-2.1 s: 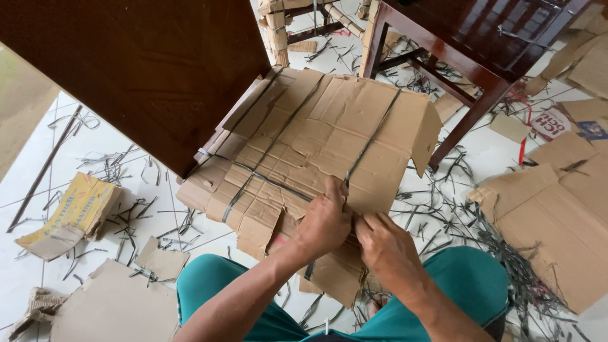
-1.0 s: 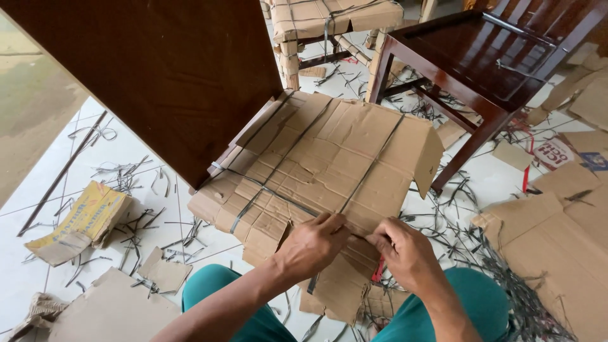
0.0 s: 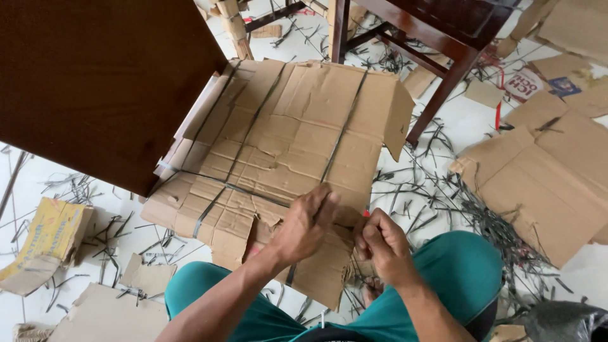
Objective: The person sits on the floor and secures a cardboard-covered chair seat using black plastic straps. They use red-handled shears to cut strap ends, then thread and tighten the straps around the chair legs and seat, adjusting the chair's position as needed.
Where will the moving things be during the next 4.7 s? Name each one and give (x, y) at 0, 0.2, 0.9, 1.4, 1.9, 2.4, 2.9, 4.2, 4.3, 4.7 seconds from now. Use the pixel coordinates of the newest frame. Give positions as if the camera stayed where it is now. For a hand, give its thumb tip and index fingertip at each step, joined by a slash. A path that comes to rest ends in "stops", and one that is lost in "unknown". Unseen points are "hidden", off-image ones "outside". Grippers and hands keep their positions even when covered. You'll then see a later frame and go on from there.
black plastic strap: (275, 201) (288, 206) (295, 211) (292, 210) (283, 207) (295, 210) (290, 211) stops
left hand: (339, 199)/(327, 215) (397, 195)/(385, 213) (412, 176)/(404, 197) (366, 158)/(359, 185) (354, 172)/(342, 189) (401, 194)/(394, 191) (360, 232)/(370, 223) (356, 237)/(369, 225) (360, 233)/(371, 225) (356, 227)/(357, 226)
right hand: (367, 228)/(370, 243) (379, 226)/(368, 233) (377, 232)/(380, 241) (383, 230)/(381, 246) (381, 231)/(379, 247) (382, 220)/(377, 239) (383, 224)/(374, 236) (385, 231)/(373, 241) (387, 231)/(374, 239) (389, 229)/(375, 226)

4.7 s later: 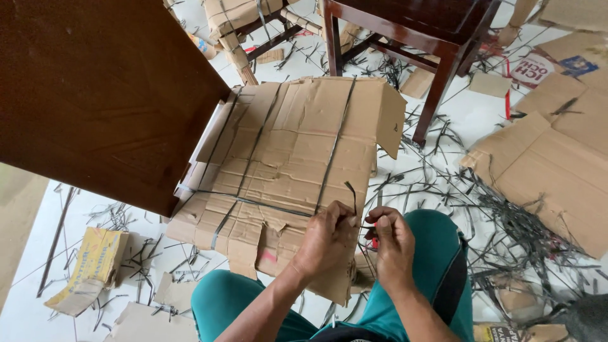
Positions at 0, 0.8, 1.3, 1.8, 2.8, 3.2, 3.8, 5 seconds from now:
black plastic strap: (285, 210) (285, 210) (285, 208) (285, 208) (285, 211) (284, 211) (285, 209) (301, 206)
left hand: (351, 220)/(353, 219) (357, 221)/(356, 224) (357, 218)/(354, 220) (348, 225)/(338, 209) (365, 234)/(353, 228) (356, 232)/(353, 227) (358, 223)/(359, 223) (347, 234)/(344, 239)
right hand: (382, 219)/(370, 219) (373, 214)/(375, 214) (361, 227)/(367, 215) (357, 224)/(356, 212) (358, 220)/(352, 230) (359, 221)/(357, 231) (399, 217)/(383, 228) (436, 222)/(419, 221)

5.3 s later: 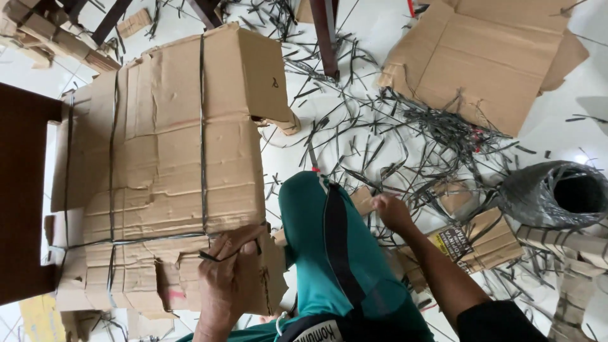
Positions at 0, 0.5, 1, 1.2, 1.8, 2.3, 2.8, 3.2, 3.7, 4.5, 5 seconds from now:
red-handled cutter: (315, 168) (315, 168) (315, 168) (315, 168) (323, 166) (372, 140) (359, 203) (326, 228) (322, 142) hidden hidden
black plastic strap: (179, 237) (177, 234) (167, 229) (171, 228) (170, 223) (174, 236) (158, 247) (154, 252) (136, 265) outside outside
left hand: (246, 241)/(260, 228) (243, 238)/(257, 226) (234, 242)/(244, 231) (229, 246)/(236, 230) (222, 235)/(236, 222) (220, 247)/(227, 250) (202, 262)/(213, 279) (202, 279)/(213, 290) (196, 309)/(210, 317) (212, 287)/(225, 281) (219, 274)/(207, 267)
right hand: (381, 195)/(374, 200) (344, 205)/(352, 192) (349, 188)/(352, 185) (344, 177)/(350, 173) (321, 177)/(331, 175) (358, 154)/(360, 168) (359, 230)/(352, 218) (332, 255)/(331, 242) (306, 175)/(312, 171) (404, 131)/(410, 144) (186, 26)/outside

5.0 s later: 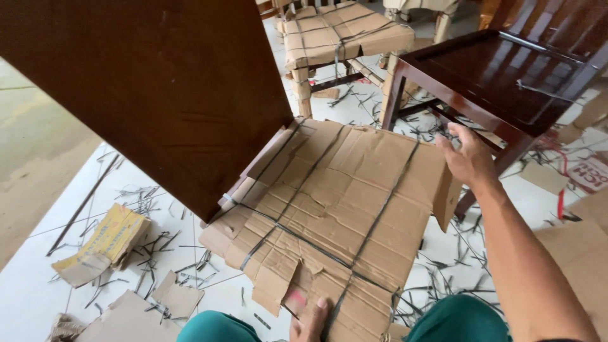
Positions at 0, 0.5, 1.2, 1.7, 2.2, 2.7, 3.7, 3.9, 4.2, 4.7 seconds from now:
wooden chair with cardboard-covered seat: (304, 190) (288, 189) (265, 178) (266, 184) (260, 189) (260, 190) (259, 189) (260, 186) (261, 187) (264, 184)
left hand: (328, 308)/(315, 294) (259, 273)/(277, 273) (230, 254)/(230, 266) (331, 248)/(343, 257) (321, 263)/(330, 273) (317, 260)/(309, 275) (317, 266)/(306, 262) (318, 270)/(307, 265) (311, 275)/(315, 267) (307, 275)/(310, 265)
right hand: (439, 141)/(449, 131) (422, 166)/(430, 184) (366, 274)/(377, 254) (344, 273)/(346, 256) (335, 284)/(332, 280) (340, 297)/(351, 267) (327, 294)/(340, 273) (337, 296)/(343, 277) (387, 212)/(377, 212) (327, 171)/(320, 179)

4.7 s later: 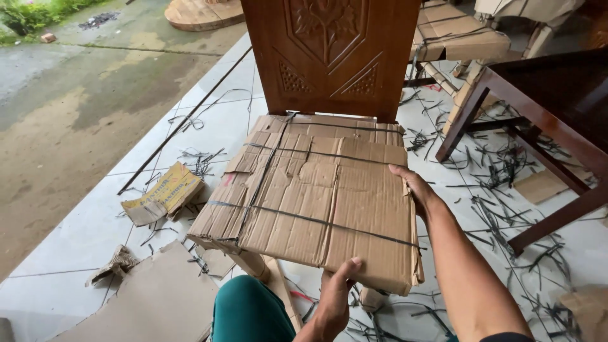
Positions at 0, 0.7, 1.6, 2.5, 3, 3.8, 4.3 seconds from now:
wooden chair with cardboard-covered seat: (321, 169) (361, 170) (381, 167) (348, 161) (350, 170) (347, 164) (350, 161)
left hand: (357, 261)/(358, 253) (314, 258)/(322, 253) (298, 216)/(302, 214) (289, 253)/(287, 234) (297, 270)/(294, 257) (291, 278)/(286, 258) (388, 326)/(376, 310)
right hand: (390, 167)/(379, 174) (418, 210)/(423, 207) (411, 213)/(428, 222) (391, 273)/(394, 253) outside outside outside

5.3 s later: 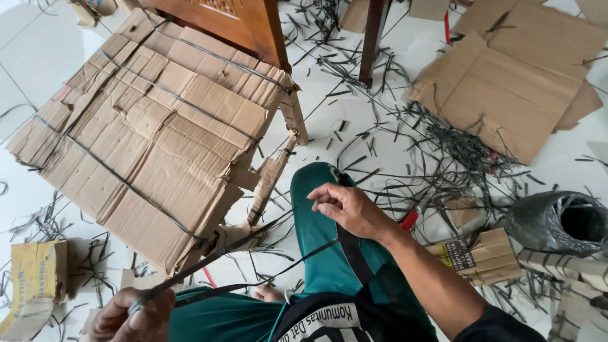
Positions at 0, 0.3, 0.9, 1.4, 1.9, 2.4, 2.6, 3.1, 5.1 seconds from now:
red-handled cutter: (410, 219) (410, 219) (410, 219) (415, 211) (441, 250) (439, 270) (439, 270) hidden hidden
long black plastic strap: (214, 256) (246, 216) (228, 153) (241, 143) (237, 144) (233, 158) (233, 163) (303, 196) (211, 161)
cardboard scrap with black and yellow label: (475, 257) (475, 257) (475, 257) (475, 257) (481, 274) (495, 266) (495, 266) (495, 266) hidden
right hand: (319, 206)/(309, 200) (332, 180)/(332, 157) (443, 170)/(439, 169) (402, 221)/(416, 223) (428, 256)/(433, 268) (441, 189)/(435, 201) (426, 174)/(425, 179) (312, 154)/(298, 145) (410, 85)/(433, 53)

